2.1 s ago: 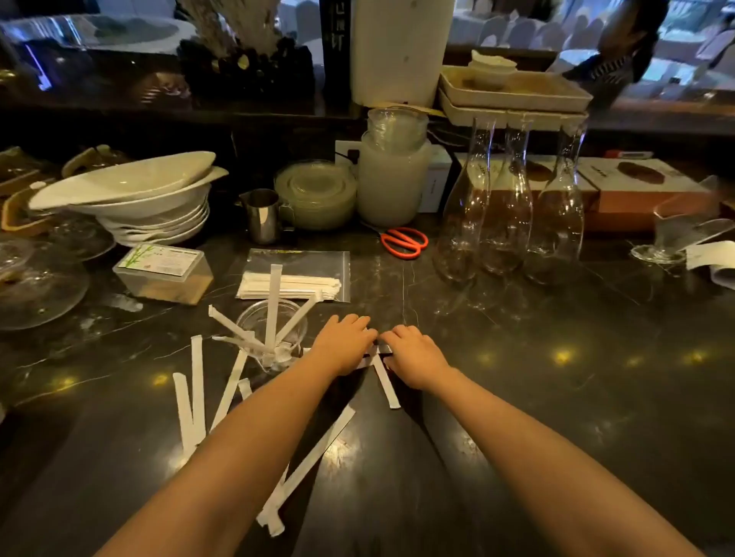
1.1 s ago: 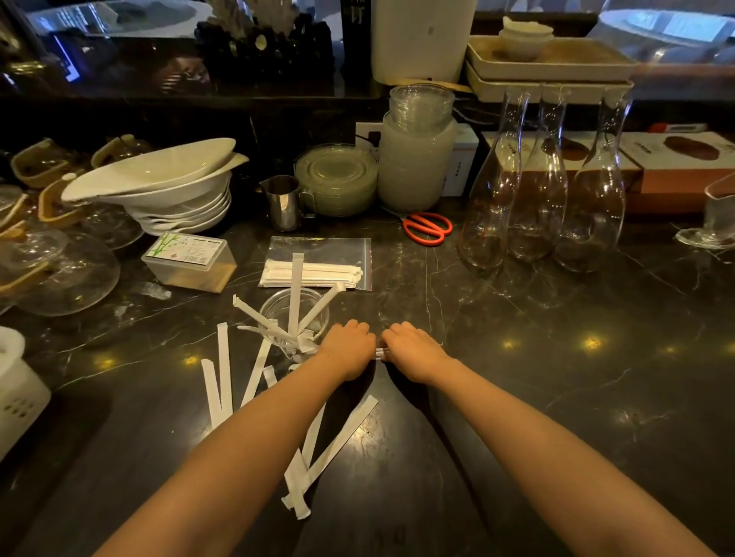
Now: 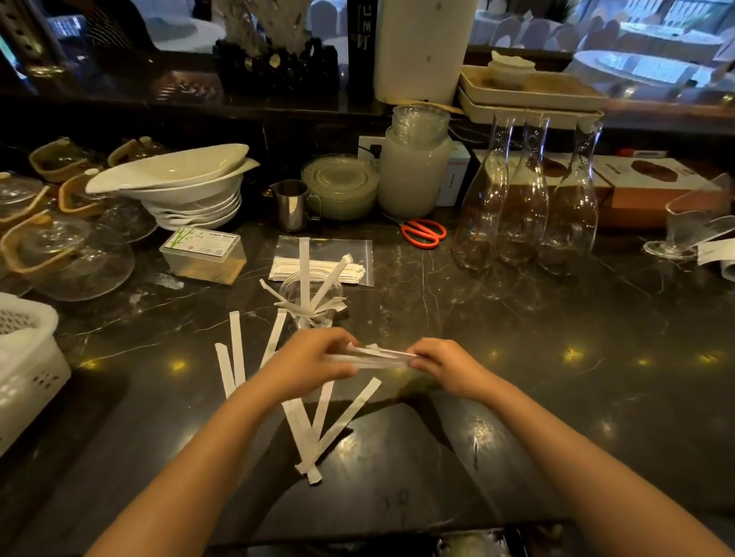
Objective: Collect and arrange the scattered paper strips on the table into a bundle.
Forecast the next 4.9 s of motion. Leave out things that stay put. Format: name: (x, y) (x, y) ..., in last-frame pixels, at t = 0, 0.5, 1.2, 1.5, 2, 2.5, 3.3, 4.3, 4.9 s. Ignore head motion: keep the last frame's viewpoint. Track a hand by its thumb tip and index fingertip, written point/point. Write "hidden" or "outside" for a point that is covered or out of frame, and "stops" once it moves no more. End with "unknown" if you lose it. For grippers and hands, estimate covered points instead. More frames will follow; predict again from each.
bundle of white paper strips: (373, 357) (287, 378) (222, 385) (217, 408) (232, 416) (244, 418) (267, 379) (201, 387) (153, 374)
left hand: (359, 366)/(366, 343) (278, 335)/(309, 325) (225, 351)/(251, 369) (222, 363)/(241, 384) (240, 374)/(252, 394) (257, 377)/(268, 398) (301, 376)/(278, 348) (225, 361)/(235, 369) (179, 350)/(181, 357)
right hand: (407, 359)/(401, 365) (304, 398)/(298, 413) (278, 395)/(267, 385) (335, 412)/(274, 393) (334, 420)/(286, 412) (329, 411)/(317, 410) (268, 356)/(269, 350) (241, 363)/(244, 342) (222, 369)/(255, 320)

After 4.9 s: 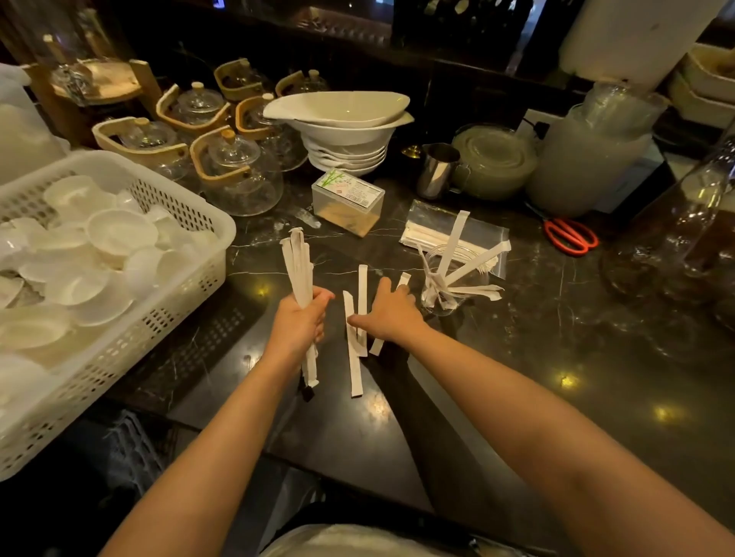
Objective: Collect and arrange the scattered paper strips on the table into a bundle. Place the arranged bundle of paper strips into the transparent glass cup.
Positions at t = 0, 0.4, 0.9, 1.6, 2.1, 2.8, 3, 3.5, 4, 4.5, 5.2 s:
bundle of white paper strips: (304, 306) (293, 302) (307, 301) (343, 282) (384, 293) (408, 333) (409, 337) (407, 339) (457, 214) (482, 208) (459, 249)
left hand: (328, 290)/(332, 298) (315, 288)/(319, 294) (329, 286)/(334, 292) (380, 299)/(369, 284) (407, 302)/(426, 291) (430, 341)/(441, 318) (419, 341)/(425, 317) unknown
right hand: (348, 318)/(383, 280) (339, 320)/(360, 288) (370, 309)/(366, 305) (368, 258)/(366, 255) (377, 290)/(376, 276) (387, 326)/(383, 303) (386, 335)/(389, 311) (381, 334)/(378, 330) (442, 172)/(433, 189) (484, 161)/(471, 174) (466, 221)/(465, 202)

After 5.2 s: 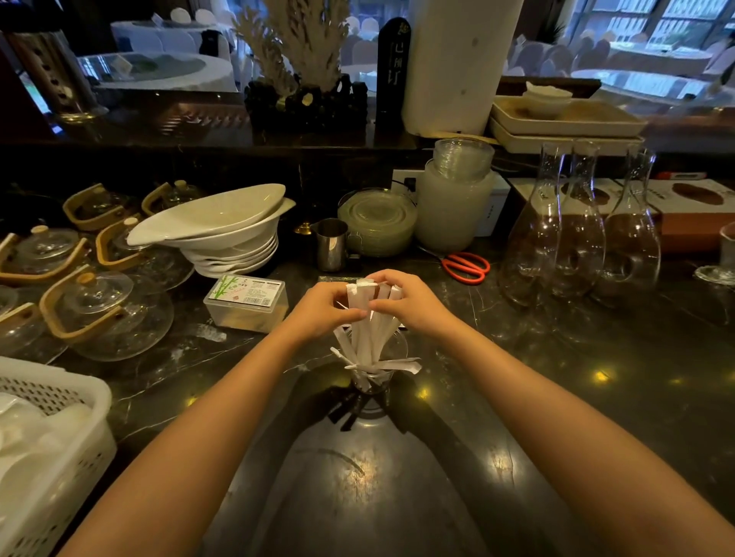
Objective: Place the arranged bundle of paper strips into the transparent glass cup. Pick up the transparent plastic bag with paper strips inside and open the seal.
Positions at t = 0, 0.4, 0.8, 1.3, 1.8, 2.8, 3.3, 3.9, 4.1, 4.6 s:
transparent plastic zip bag: (365, 302) (365, 302) (365, 302) (365, 302) (365, 302) (365, 302) (367, 301) (373, 273) (379, 238) (380, 219)
packed bunch of white paper strips: (365, 314) (365, 314) (365, 314) (365, 314) (365, 314) (365, 314) (365, 314) (372, 290) (378, 258) (380, 252)
left hand: (370, 312)/(371, 299) (372, 307)/(365, 300) (375, 318)/(369, 309) (360, 305)/(357, 298) (354, 305)/(357, 304) (341, 278)/(319, 264) (337, 308)/(315, 300) (344, 276)/(344, 279) (346, 239)/(342, 245) (319, 211)/(325, 218)
right hand: (365, 301)/(358, 282) (370, 292)/(368, 288) (361, 304)/(359, 300) (383, 308)/(369, 285) (400, 313)/(364, 296) (392, 259)/(415, 260) (391, 309)/(420, 296) (409, 281)/(413, 281) (418, 247)/(427, 250) (426, 210)/(439, 219)

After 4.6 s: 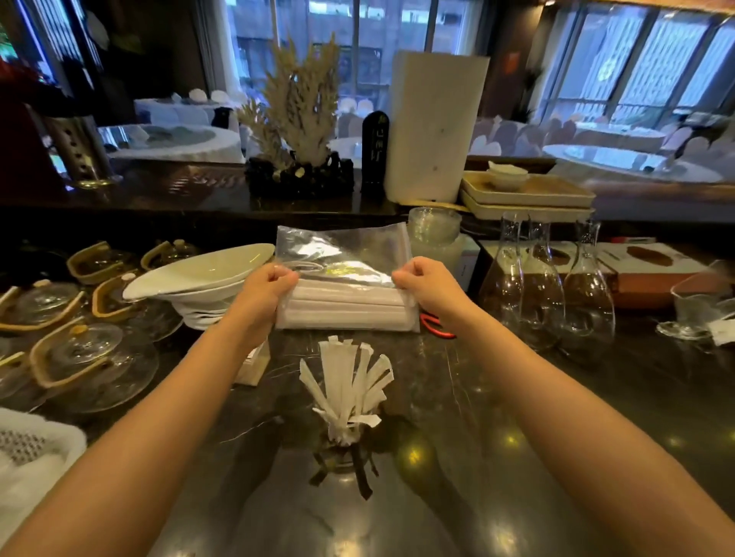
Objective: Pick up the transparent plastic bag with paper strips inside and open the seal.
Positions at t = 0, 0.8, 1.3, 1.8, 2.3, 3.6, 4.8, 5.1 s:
transparent plastic zip bag: (347, 279) (360, 471) (383, 520) (383, 545) (374, 549) (348, 541) (333, 538) (333, 535)
packed bunch of white paper strips: (346, 308) (362, 510) outside outside outside outside outside outside
left hand: (297, 272)/(302, 278) (303, 472)/(307, 463) (352, 460)/(364, 478) (395, 437)/(411, 478) (373, 444)/(394, 478) (352, 461)/(356, 476) (349, 467)/(339, 482) (345, 460)/(337, 475)
right hand: (390, 272)/(400, 279) (402, 430)/(409, 440) (375, 461)/(388, 477) (357, 476)/(361, 489) (351, 479)/(373, 492) (338, 498)/(340, 474) (318, 494)/(332, 488) (328, 475)/(330, 480)

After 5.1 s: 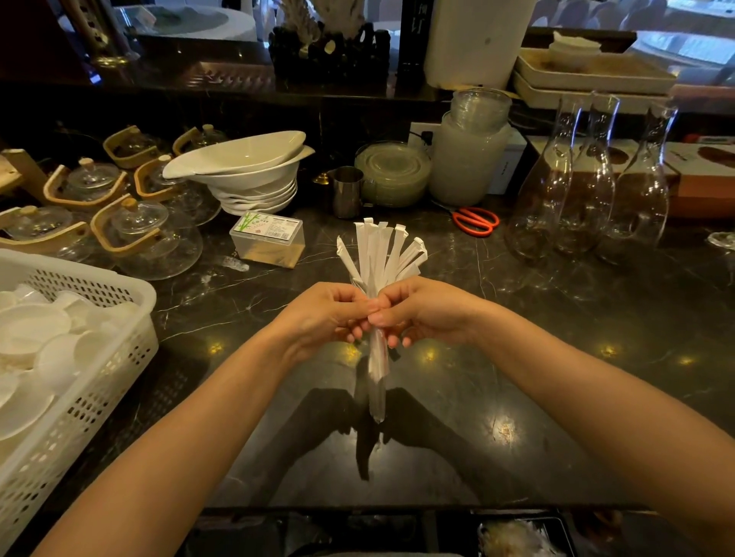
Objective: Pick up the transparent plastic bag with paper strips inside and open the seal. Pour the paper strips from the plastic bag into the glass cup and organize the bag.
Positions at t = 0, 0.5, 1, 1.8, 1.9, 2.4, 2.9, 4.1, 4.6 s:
transparent plastic zip bag: (377, 356) (380, 351) (384, 336) (375, 334) (374, 328) (370, 276) (343, 163) (401, 153) (393, 165)
packed bunch of white paper strips: (377, 381) (380, 379) (387, 357) (370, 353) (368, 352) (357, 305) (335, 184) (390, 148) (388, 161)
left hand: (385, 308)/(378, 318) (382, 303)/(385, 323) (364, 308)/(365, 326) (341, 299)/(338, 320) (349, 292)/(348, 312) (380, 227)/(364, 260) (316, 181)/(360, 206) (389, 177)/(391, 174) (379, 189)/(375, 190)
right hand: (369, 322)/(371, 324) (369, 311)/(365, 325) (402, 307)/(410, 318) (418, 320)/(415, 301) (399, 319)/(390, 286) (360, 210)/(351, 214) (374, 84)/(363, 93) (390, 182)/(388, 173) (381, 194)/(379, 181)

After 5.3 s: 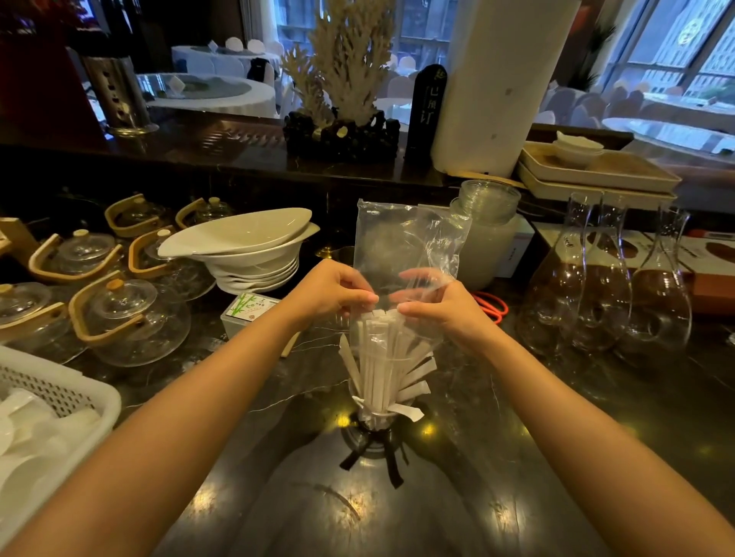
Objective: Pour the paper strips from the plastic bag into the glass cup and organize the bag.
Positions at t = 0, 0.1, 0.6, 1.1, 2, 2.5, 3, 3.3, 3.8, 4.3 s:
transparent plastic zip bag: (404, 276) (405, 275) (395, 242) (404, 201) (401, 304) (400, 232) (374, 228) (373, 242) (371, 308) (376, 334)
left hand: (378, 296)/(381, 300) (378, 293)/(380, 297) (355, 251)/(357, 258) (352, 207)/(356, 214) (343, 211)/(350, 223) (314, 182)/(318, 185) (314, 215)/(299, 193) (321, 251)/(322, 211) (331, 327)/(331, 290) (334, 331)/(331, 324)
right hand: (396, 309)/(396, 277) (397, 307)/(398, 277) (416, 278)/(425, 273) (450, 223)/(440, 226) (440, 286)/(432, 300) (484, 239)/(497, 201) (410, 252)/(408, 243) (414, 250)/(406, 218) (408, 318)/(407, 298) (410, 364)/(413, 340)

